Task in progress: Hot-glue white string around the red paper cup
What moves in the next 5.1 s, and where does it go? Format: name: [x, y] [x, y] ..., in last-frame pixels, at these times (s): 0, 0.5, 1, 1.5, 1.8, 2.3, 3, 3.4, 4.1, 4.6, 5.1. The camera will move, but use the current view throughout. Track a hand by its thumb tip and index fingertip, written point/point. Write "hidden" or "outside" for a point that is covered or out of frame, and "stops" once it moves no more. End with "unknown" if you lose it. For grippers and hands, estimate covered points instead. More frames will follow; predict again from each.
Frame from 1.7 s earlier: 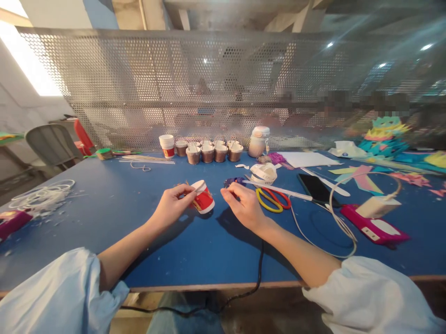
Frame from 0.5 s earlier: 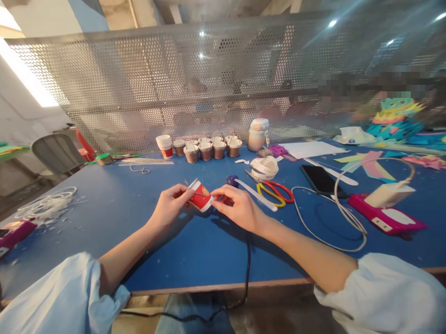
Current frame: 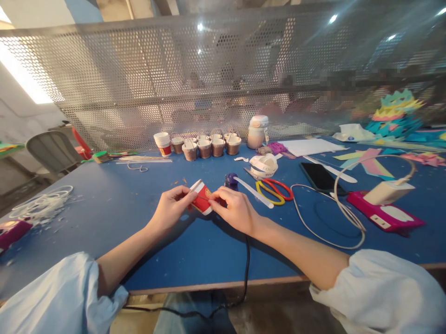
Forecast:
red paper cup: [201, 198] [168, 175] [168, 177] [169, 176] [170, 177] [172, 179] [166, 180] [168, 184] stops
left hand: [198, 193]/[195, 202] [161, 171]/[160, 175] [161, 171]/[158, 177] [162, 171]/[160, 177] [165, 172]/[163, 178] [177, 179]/[175, 187] [188, 194]/[189, 193] [199, 206]/[201, 210] [61, 182]/[47, 190] [53, 184]/[47, 178] [169, 175]/[173, 177]
right hand: [211, 201]/[211, 205] [211, 204]/[220, 209] [295, 319]/[299, 319] [297, 281]/[290, 266] [258, 258]/[276, 252] [211, 183]/[196, 190] [213, 165]/[198, 169] [210, 167]/[197, 173] [200, 179]/[195, 187] [197, 184]/[205, 197] [194, 196]/[203, 210]

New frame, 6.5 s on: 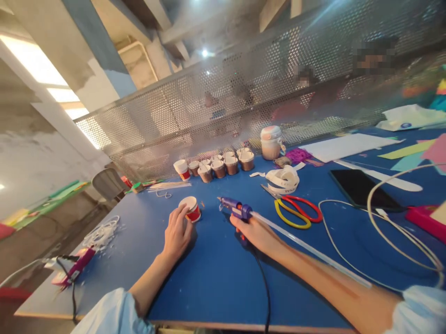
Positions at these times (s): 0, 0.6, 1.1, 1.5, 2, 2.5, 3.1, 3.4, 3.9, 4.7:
purple hot glue gun: [236, 210] [234, 211] [229, 215] [226, 210] [219, 207] [220, 212] [216, 219] [218, 221] [217, 223] [220, 219]
left hand: [189, 219]/[190, 207] [189, 221]/[188, 208] [189, 217]/[190, 205] [189, 215]/[195, 213] [191, 216]/[196, 215] [197, 203]/[201, 211] [197, 211]/[198, 214] [198, 212]/[199, 215] [199, 215]/[201, 217] [200, 215]/[201, 218]
right hand: [231, 216]/[234, 223] [231, 221]/[232, 224] [229, 224]/[231, 226] [227, 219]/[227, 220] [220, 218]/[221, 219] [218, 217]/[222, 220] [217, 222]/[226, 228] [220, 227]/[228, 232] [220, 228]/[227, 233] [222, 225]/[229, 232]

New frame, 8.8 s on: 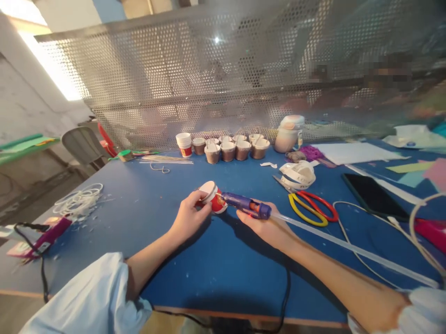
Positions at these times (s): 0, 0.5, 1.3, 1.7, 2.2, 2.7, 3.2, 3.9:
purple hot glue gun: [247, 205] [248, 207] [248, 210] [251, 205] [251, 202] [246, 214] [244, 217] [257, 197]
left hand: [210, 204]/[211, 204] [210, 207]/[213, 206] [209, 208]/[210, 209] [212, 206]/[209, 210] [213, 205]/[209, 211] [214, 209]/[215, 208] stops
right hand: [238, 211]/[246, 219] [238, 212]/[250, 220] [238, 215]/[249, 223] [240, 210]/[254, 219] [242, 208]/[255, 218] [236, 219]/[249, 227] [236, 222]/[245, 230] [246, 202]/[256, 214]

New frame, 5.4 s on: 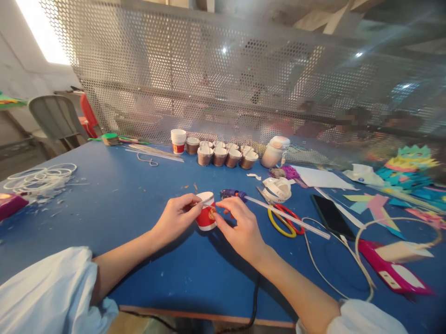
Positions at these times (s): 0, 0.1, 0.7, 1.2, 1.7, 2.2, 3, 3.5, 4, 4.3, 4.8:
red paper cup: [206, 212] [206, 213] [206, 221] [206, 224] [206, 224] [211, 207] [210, 210] [208, 215] [205, 218] [204, 219] [206, 206]
short white string: [207, 201] [207, 203] [210, 211] [211, 215] [210, 218] [208, 200] [206, 199] [207, 204] [206, 206] [206, 206] [203, 196]
left hand: [201, 204]/[202, 211] [202, 206]/[203, 212] [204, 210]/[207, 215] [206, 213]/[208, 220] [203, 216]/[208, 222] [202, 205]/[204, 211] [202, 204]/[201, 209] [203, 208]/[199, 215] [200, 208]/[195, 215] [202, 201]/[192, 215] [199, 203]/[200, 204]
right hand: [218, 214]/[215, 208] [218, 214]/[215, 207] [218, 213]/[214, 216] [220, 213]/[220, 222] [219, 215]/[222, 224] [215, 217]/[220, 206] [210, 222]/[213, 201] [210, 225]/[205, 208] [214, 222]/[211, 206] [215, 222]/[210, 209] [216, 224]/[222, 237]

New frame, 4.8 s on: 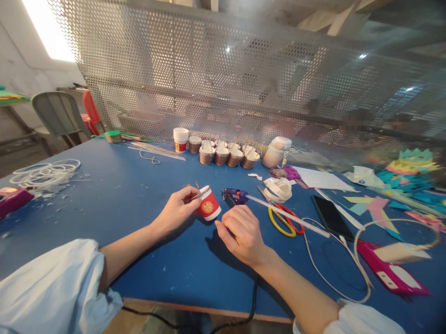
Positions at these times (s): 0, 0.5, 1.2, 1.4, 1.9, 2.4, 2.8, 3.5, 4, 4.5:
red paper cup: [208, 203] [205, 206] [205, 203] [203, 203] [200, 192] [203, 197] [202, 199] [191, 184] stops
purple hot glue gun: [235, 197] [235, 197] [235, 197] [235, 197] [235, 197] [234, 198] [236, 196] [235, 197] [236, 202] [235, 209]
short white string: [205, 194] [204, 195] [204, 194] [204, 194] [195, 185] [200, 190] [200, 191] hidden hidden hidden
left hand: [201, 200]/[202, 202] [199, 199]/[195, 206] [199, 198]/[197, 204] [201, 196]/[196, 205] [193, 192]/[196, 189] [197, 194]/[198, 197] [196, 194]/[196, 198] [185, 192]/[196, 188] [184, 188]/[195, 179] [142, 171]/[142, 165]
right hand: [218, 221]/[223, 234] [213, 224]/[221, 239] [212, 226]/[220, 239] [211, 229]/[212, 235] [246, 212]/[263, 227] [231, 204]/[231, 202] [234, 202]/[232, 205] [231, 199]/[232, 200] [236, 197]/[235, 195] [237, 198]/[236, 198]

